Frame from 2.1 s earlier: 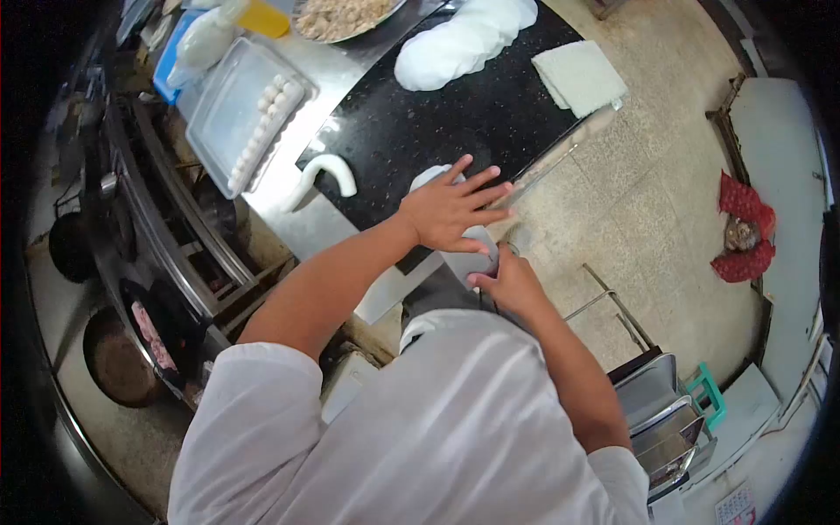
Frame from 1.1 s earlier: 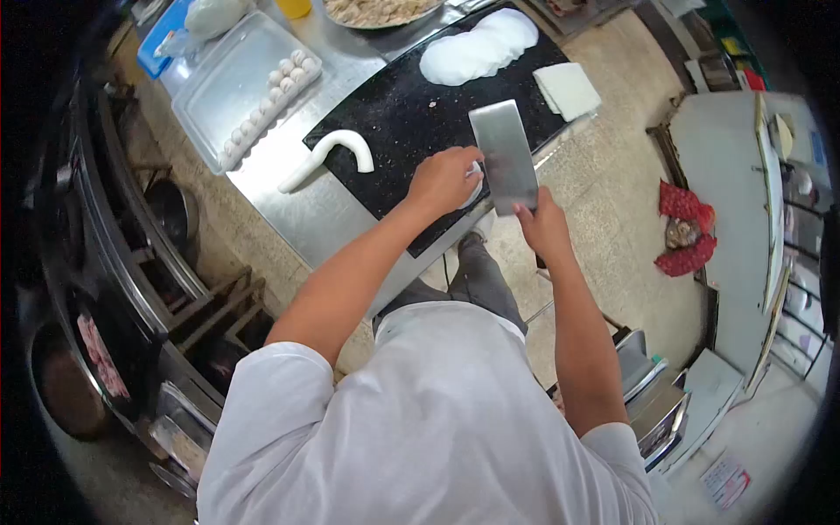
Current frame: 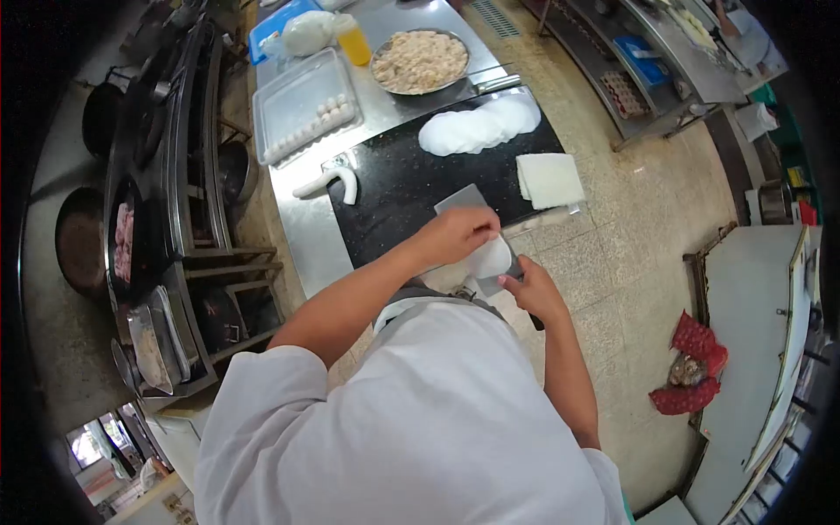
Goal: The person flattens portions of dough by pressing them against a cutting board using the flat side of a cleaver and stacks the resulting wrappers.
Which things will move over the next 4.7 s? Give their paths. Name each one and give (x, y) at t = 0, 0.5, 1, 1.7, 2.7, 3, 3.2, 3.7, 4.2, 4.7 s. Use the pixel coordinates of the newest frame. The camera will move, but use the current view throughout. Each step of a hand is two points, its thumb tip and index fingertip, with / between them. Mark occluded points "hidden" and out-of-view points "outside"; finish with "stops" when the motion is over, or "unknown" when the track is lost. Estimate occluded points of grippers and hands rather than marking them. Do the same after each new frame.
steel cleaver with black handle: (480, 244) (556, 208) (459, 217) (347, 226) (391, 316) (424, 396) (429, 425) (415, 427) (448, 353) (495, 304)
white dough wrapper: (490, 257) (431, 139) stops
left hand: (488, 235)/(491, 229) (398, 168)/(390, 151) (349, 201)/(342, 192) (326, 200)/(328, 196) (378, 279)/(384, 285) (390, 388)/(386, 384) (390, 426)/(388, 416) (384, 421)/(382, 407) (399, 334)/(384, 324) (405, 257)/(417, 222)
right hand: (499, 282)/(511, 275) (547, 251)/(550, 255) (460, 259)/(460, 260) (363, 274)/(372, 271) (381, 362)/(384, 369) (398, 420)/(394, 422) (399, 442)/(399, 442) (392, 452)/(394, 453) (411, 380)/(416, 380) (464, 348)/(468, 348)

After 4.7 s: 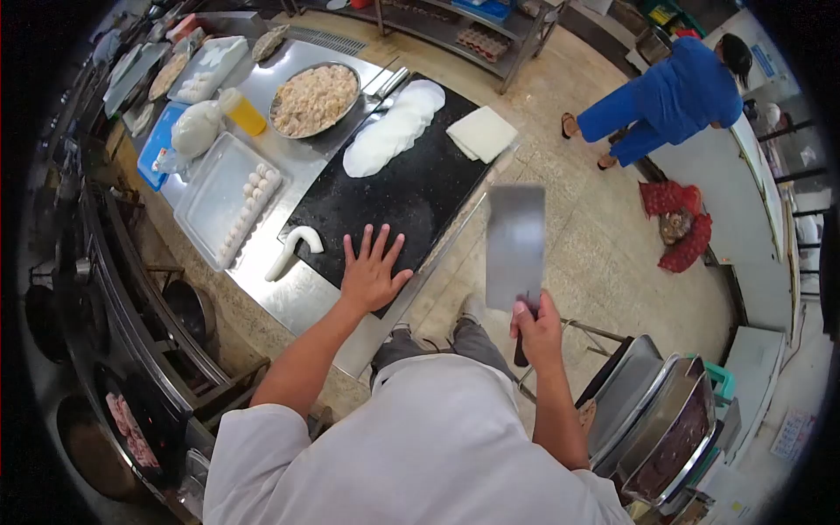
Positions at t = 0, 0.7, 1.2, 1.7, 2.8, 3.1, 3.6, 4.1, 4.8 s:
steel cleaver with black handle: (514, 249) (441, 242) (418, 265) (412, 258) (422, 280) (442, 234) (433, 231) (438, 315) (438, 259)
white dough wrapper: hidden hidden (388, 252) (388, 252) (388, 252) (388, 252) (388, 252) (395, 235) (388, 197)
left hand: (406, 270)/(397, 234) (421, 242)/(414, 204) (429, 250)/(435, 216) (426, 241)/(437, 208) (440, 275)/(447, 240) (457, 224)/(463, 190) (445, 224)/(452, 185) (414, 254)/(400, 247) (362, 182)/(357, 171)
right hand: (516, 302)/(518, 301) (459, 268)/(469, 277) (430, 281)/(445, 274) (427, 289)/(444, 269) (443, 315)/(458, 289) (455, 260)/(473, 236) (445, 252)/(464, 228) (459, 350)/(474, 335) (479, 276)/(482, 262)

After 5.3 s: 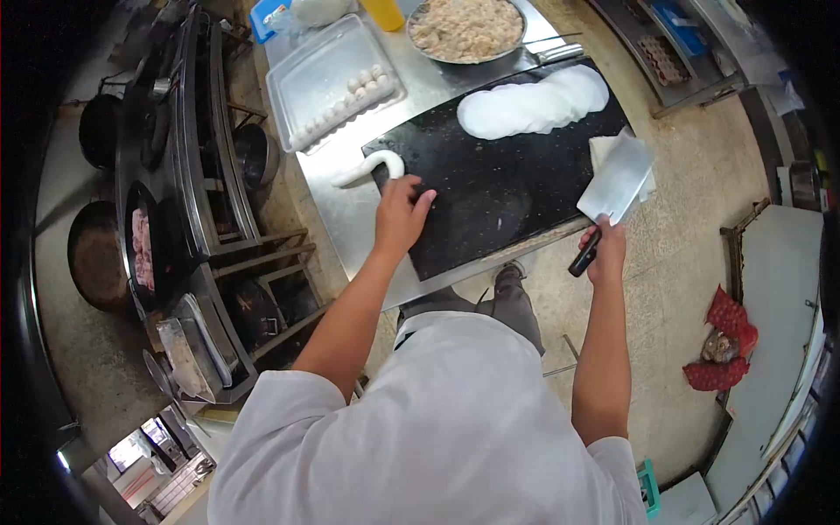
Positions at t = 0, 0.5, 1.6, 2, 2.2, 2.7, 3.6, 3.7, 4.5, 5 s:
steel cleaver with black handle: (613, 182) (399, 222) (588, 200) (480, 261) (490, 264) (492, 244) (512, 221) (505, 234) (511, 258) (472, 303)
white dough wrapper: hidden (389, 197) hidden hidden (462, 236) (462, 236) (462, 236) (462, 236) (462, 236) (467, 243)
left hand: (437, 197)/(425, 181) (384, 205)/(376, 193) (514, 245)/(528, 208) (508, 255)/(534, 226) (518, 254)/(543, 219) (506, 244)/(534, 217) (534, 218)/(558, 188) (525, 232)/(550, 202) (526, 266)/(555, 241) (505, 250)/(489, 232)
right hand: (607, 211)/(603, 218) (432, 260)/(441, 259) (580, 235)/(574, 243) (490, 280)/(503, 278) (493, 290)/(511, 277) (486, 280)/(515, 267) (509, 256)/(542, 242) (499, 268)/(531, 254) (502, 288)/(532, 279) (465, 350)/(490, 343)

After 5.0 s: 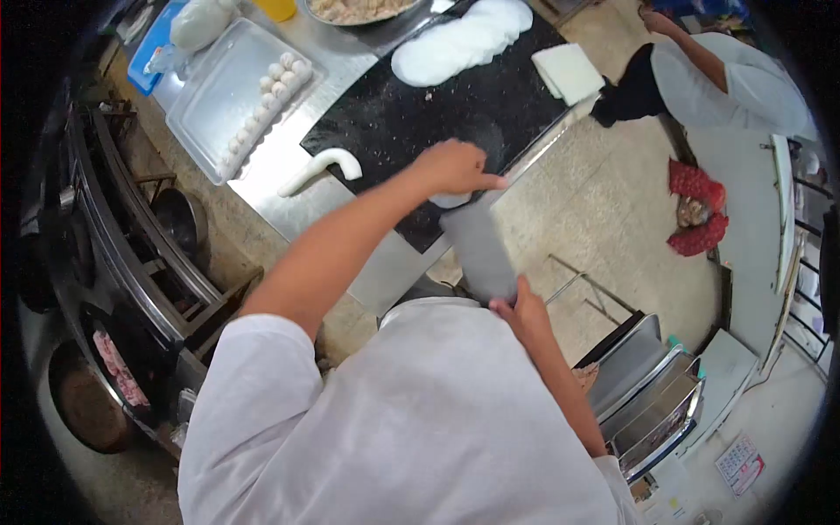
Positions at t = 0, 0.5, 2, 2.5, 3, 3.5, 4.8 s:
steel cleaver with black handle: (479, 255) (443, 167) (373, 198) (514, 242) (570, 100) (473, 198) (466, 226)
white dough wrapper: (450, 197) (451, 176) (421, 69) stops
white dough wrapper: hidden hidden (333, 180) (366, 176) (402, 173) (439, 171) (439, 171)
left hand: (497, 186)/(471, 176) (457, 170)/(458, 157) (338, 181)/(334, 172) (451, 216)/(449, 188) (497, 180)/(497, 141) (491, 185)/(501, 148) (493, 235)/(509, 202)
right hand: (495, 303)/(513, 285) (477, 207)/(490, 189) (426, 232)/(423, 221) (539, 284)/(541, 284) (573, 127)/(567, 137) (486, 214)/(500, 217) (480, 266)/(496, 240)

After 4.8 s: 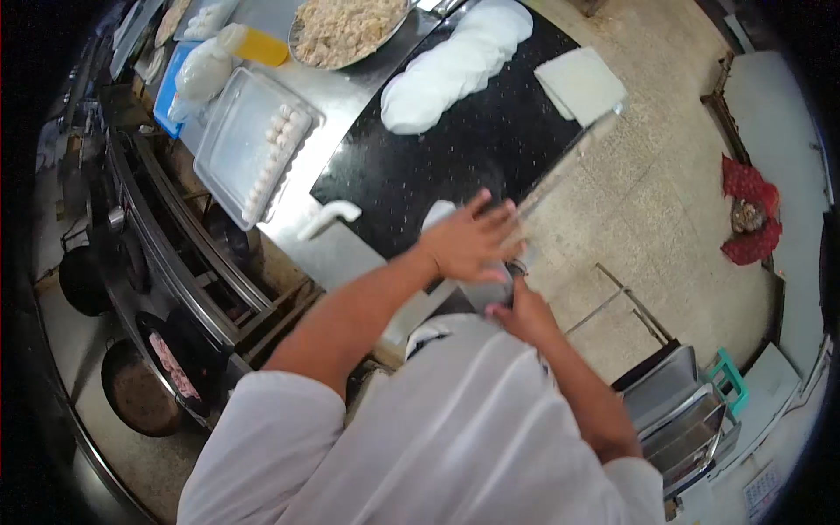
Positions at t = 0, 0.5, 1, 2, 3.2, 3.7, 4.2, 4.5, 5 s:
steel cleaver with black handle: (472, 266) (477, 263) (484, 257) (500, 200) (552, 159) (368, 238) (528, 265) (602, 99) (458, 274)
long white dough log: (325, 214) (325, 214) (325, 214) (325, 214) (327, 193) (341, 179) stops
white dough wrapper: (438, 217) (438, 217) (438, 217) (449, 225) (401, 114) stops
left hand: (497, 278)/(517, 242) (503, 258)/(518, 219) (508, 247)/(525, 203) (448, 222)/(444, 203) (366, 209)/(354, 188) (356, 228)/(345, 223) (455, 262)/(449, 231) (487, 229)/(489, 188) (482, 259)/(496, 220)
right hand: (485, 307)/(508, 278) (489, 306)/(512, 277) (486, 288)/(510, 264) (515, 256)/(536, 243) (559, 210)/(560, 215) (417, 273)/(425, 265) (553, 320)/(556, 318) (598, 148)/(589, 155) (479, 285)/(491, 277)

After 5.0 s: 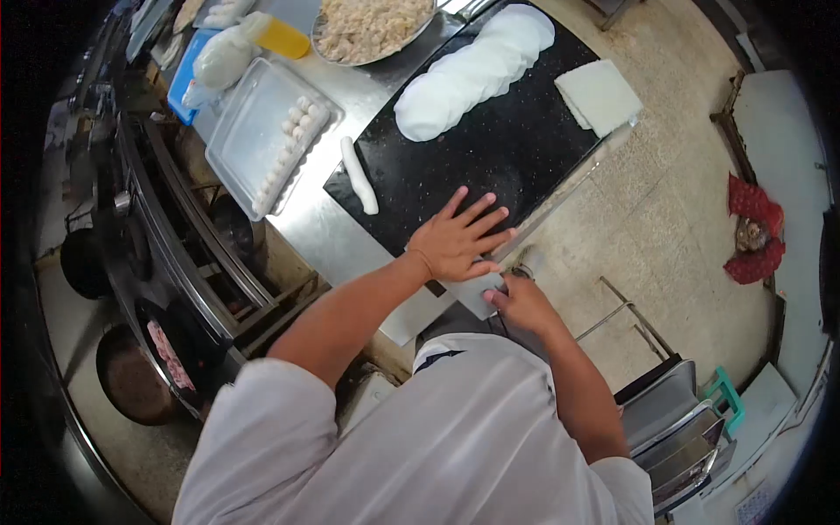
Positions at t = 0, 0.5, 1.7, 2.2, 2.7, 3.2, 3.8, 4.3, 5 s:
steel cleaver with black handle: (469, 278) (480, 268) (498, 210) (505, 216) (508, 215) (501, 304) (473, 257) (607, 108) (382, 236)
white dough wrapper: hidden hidden (459, 241) (459, 241) (459, 241) (457, 248) (444, 201) (417, 121) (417, 121)
left hand: (495, 264)/(510, 226) (493, 289)/(523, 252) (525, 210)/(535, 169) (538, 218)/(550, 177) (530, 230)/(550, 190) (478, 229)/(466, 215) (418, 181)/(416, 164) (370, 207)/(350, 207) (366, 237)/(359, 229)
right hand: (489, 290)/(501, 283) (489, 307)/(512, 290) (515, 252)/(541, 221) (525, 253)/(552, 225) (519, 260)/(547, 234) (510, 351)/(531, 338) (514, 281)/(518, 254) (602, 157)/(599, 162) (430, 268)/(437, 262)

